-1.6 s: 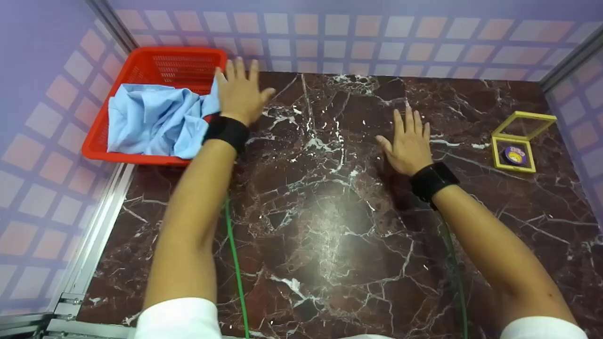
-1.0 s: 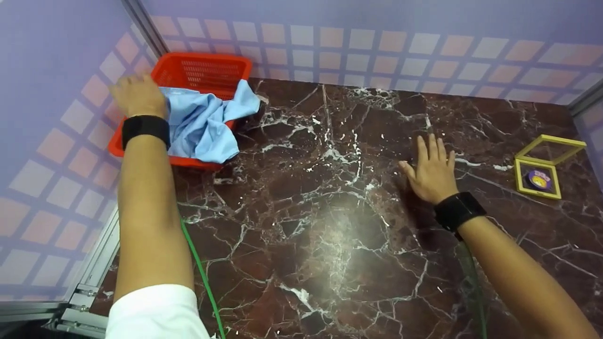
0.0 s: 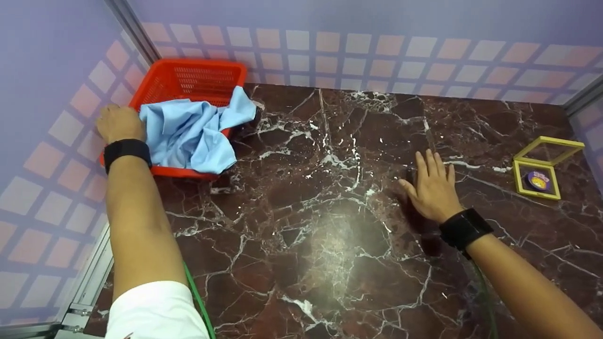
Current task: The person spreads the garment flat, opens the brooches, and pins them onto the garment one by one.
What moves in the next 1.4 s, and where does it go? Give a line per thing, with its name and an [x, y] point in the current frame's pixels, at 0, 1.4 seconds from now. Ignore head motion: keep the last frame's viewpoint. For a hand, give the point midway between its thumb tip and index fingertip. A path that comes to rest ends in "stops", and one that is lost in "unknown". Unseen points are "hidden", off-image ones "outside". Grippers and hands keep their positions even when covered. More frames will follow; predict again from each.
light blue short-sleeved shirt: [187, 133] [197, 110]
left hand: [129, 115] [142, 43]

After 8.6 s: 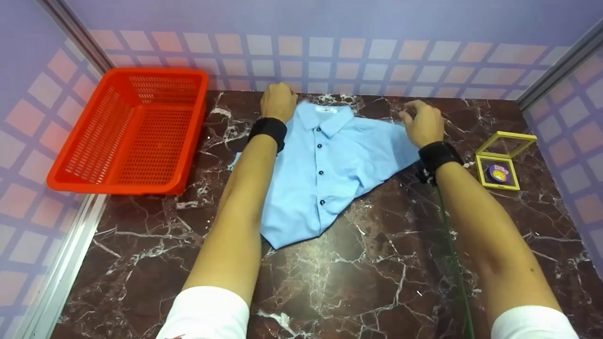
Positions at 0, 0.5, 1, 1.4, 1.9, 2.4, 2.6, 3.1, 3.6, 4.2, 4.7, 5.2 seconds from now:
left hand: [293, 90] [280, 118] [245, 171] [259, 194] [255, 191] [266, 191] [276, 190] [290, 192] [298, 183] [287, 174] [289, 165] [274, 161]
right hand: [399, 106] [386, 160] [387, 193] [370, 206] [354, 217] [350, 216] [349, 219] [351, 205] [337, 200] [347, 193] [332, 203] [337, 200]

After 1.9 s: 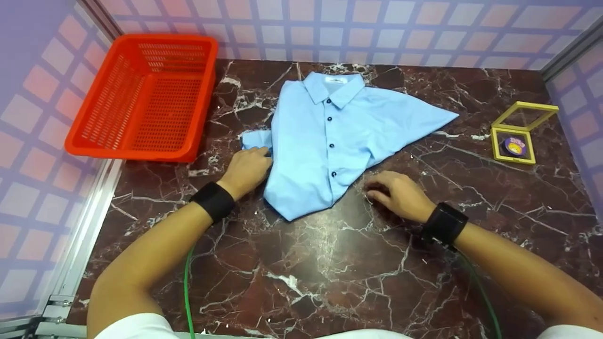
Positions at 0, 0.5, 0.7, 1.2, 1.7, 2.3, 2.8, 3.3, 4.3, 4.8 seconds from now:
light blue short-sleeved shirt: [333, 139] [335, 138] [335, 137] [340, 133] [341, 130] [340, 128] [342, 127] [338, 131] [344, 153] [348, 155]
left hand: [264, 159] [275, 159] [285, 158] [299, 159] [307, 149] [297, 139] [298, 129] [284, 124] [311, 145] [359, 197]
right hand: [362, 186] [359, 185] [357, 188] [360, 174] [346, 169] [357, 163] [341, 172] [346, 169] [345, 222] [356, 210]

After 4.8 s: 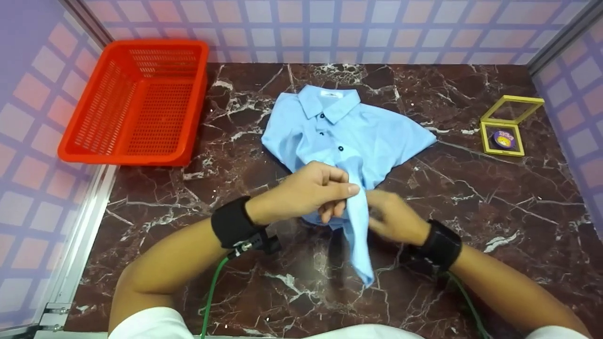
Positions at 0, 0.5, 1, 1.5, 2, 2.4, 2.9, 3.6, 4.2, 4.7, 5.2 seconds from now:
light blue short-sleeved shirt: [339, 153] [341, 152] [341, 157] [342, 159] [345, 160] [341, 161] [335, 166] [329, 175] stops
left hand: [351, 192] [363, 185] [325, 169] [297, 190] [293, 198] [269, 175] [258, 177] [265, 237] [258, 218] [248, 148] [267, 124]
right hand: [350, 207] [379, 189] [395, 191] [406, 191] [416, 193] [414, 196] [408, 214] [396, 247] [398, 238] [399, 175] [383, 156]

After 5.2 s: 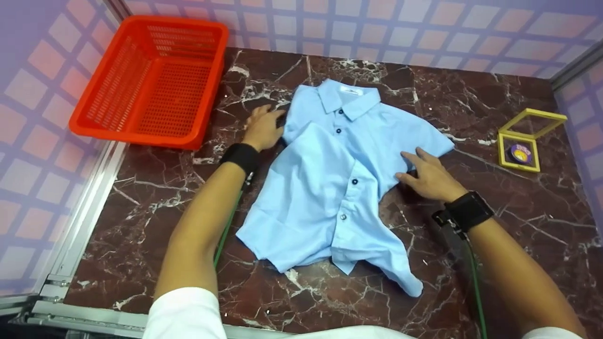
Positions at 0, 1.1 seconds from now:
left hand: [281, 115] [276, 89]

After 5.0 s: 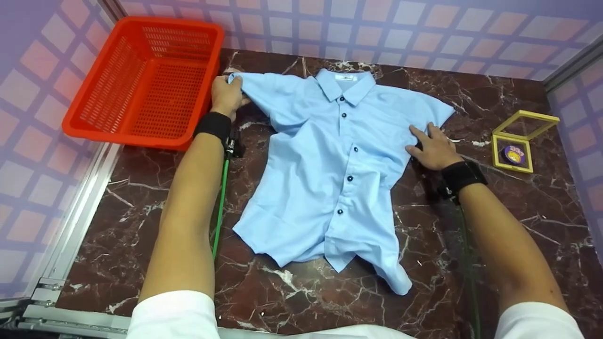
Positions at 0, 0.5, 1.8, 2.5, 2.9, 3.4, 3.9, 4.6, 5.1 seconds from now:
left hand: [237, 74] [241, 70] [237, 69] [240, 63] [238, 64] [290, 95] [347, 117] [348, 141] [349, 138]

